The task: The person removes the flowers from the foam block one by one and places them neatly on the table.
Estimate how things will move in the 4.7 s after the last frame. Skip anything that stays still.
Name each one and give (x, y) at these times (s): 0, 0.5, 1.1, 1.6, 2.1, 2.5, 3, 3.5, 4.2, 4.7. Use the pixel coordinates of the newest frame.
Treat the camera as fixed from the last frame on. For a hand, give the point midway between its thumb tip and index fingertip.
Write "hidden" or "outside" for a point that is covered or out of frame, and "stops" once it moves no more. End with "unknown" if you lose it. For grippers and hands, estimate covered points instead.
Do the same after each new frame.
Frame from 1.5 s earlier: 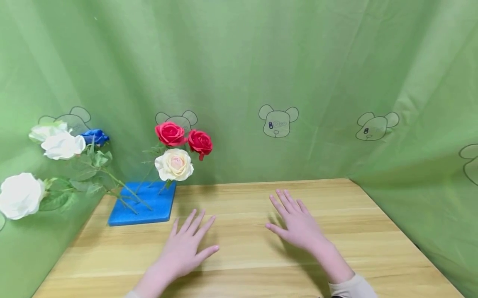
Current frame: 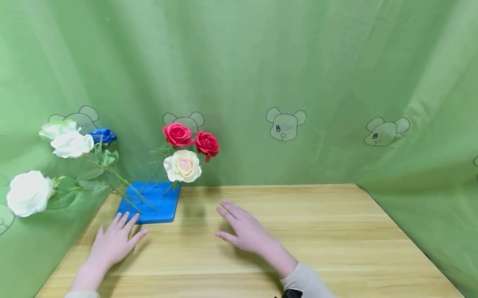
white rose with long stem: (72, 144) (72, 144) (72, 144) (72, 144) (72, 144) (72, 144) (68, 149) (79, 144) (84, 141) (85, 150)
right hand: (229, 218) (204, 218) (178, 219) (165, 214) (165, 204) (161, 201) (160, 200) (161, 199) (161, 198) (160, 202)

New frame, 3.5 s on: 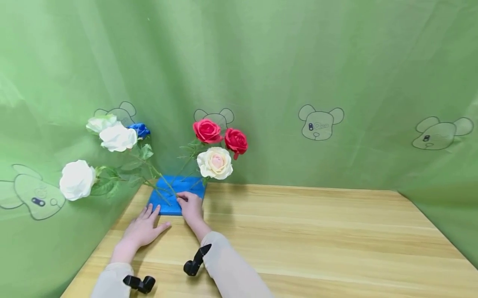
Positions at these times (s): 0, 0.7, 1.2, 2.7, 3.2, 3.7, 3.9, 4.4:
white rose with long stem: (119, 137) (123, 135) (123, 143) (139, 150) (192, 147) (253, 132) (269, 130) (300, 129)
right hand: (189, 195) (189, 193) (188, 197) (208, 233) (232, 237) (257, 236) (268, 236) (292, 237)

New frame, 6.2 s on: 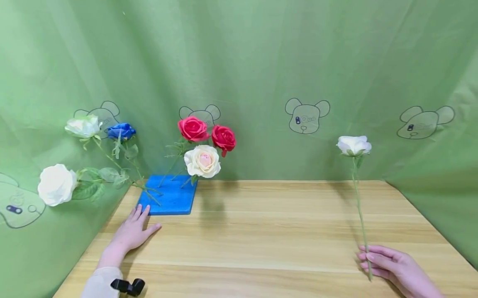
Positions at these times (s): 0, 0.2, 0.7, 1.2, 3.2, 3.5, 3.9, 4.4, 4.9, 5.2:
white rose with long stem: (353, 146) (351, 150) (364, 159) (374, 175) (369, 181) stops
right hand: (375, 250) (382, 253) (404, 257) (418, 260) (437, 239) (411, 225) (376, 212) (333, 210) (300, 211) (283, 216)

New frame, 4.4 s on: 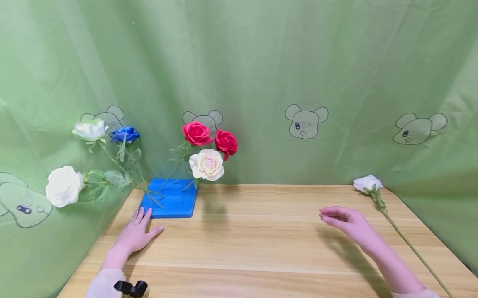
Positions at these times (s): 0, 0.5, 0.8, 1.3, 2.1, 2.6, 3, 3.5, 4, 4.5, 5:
cream rose with pink center: (206, 165) (206, 165) (206, 165) (206, 165) (206, 165) (206, 165) (206, 165) (206, 165) (206, 165) (201, 159) (173, 158)
right hand: (332, 213) (300, 213) (284, 218) (260, 229) (220, 231) (199, 221) (189, 212) (192, 197) (197, 189) (197, 184) (195, 180)

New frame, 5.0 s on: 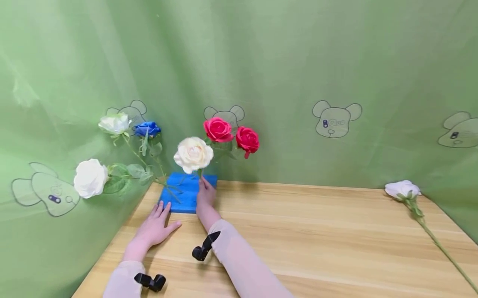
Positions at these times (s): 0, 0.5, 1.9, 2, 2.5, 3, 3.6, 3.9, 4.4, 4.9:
cream rose with pink center: (193, 155) (132, 168) (140, 169) (138, 169) (130, 163) (166, 156) (230, 151) (255, 161) (287, 158) (309, 157)
right hand: (213, 177) (204, 178) (204, 179) (203, 178) (205, 178) (206, 183) (218, 187) (222, 190) (235, 196) (250, 202)

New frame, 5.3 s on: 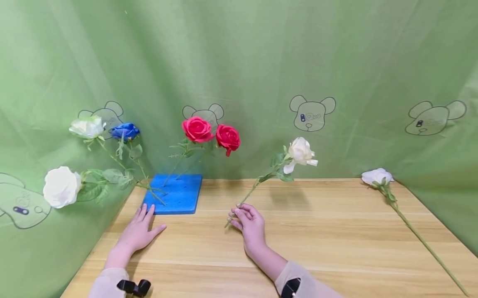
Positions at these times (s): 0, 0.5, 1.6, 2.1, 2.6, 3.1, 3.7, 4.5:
cream rose with pink center: (300, 153) (315, 153) (331, 160) (353, 163) (359, 168) (360, 175) (360, 177) hidden
right hand: (247, 206) (267, 213) (314, 230) (343, 234) (377, 241) (396, 243) (410, 241) unknown

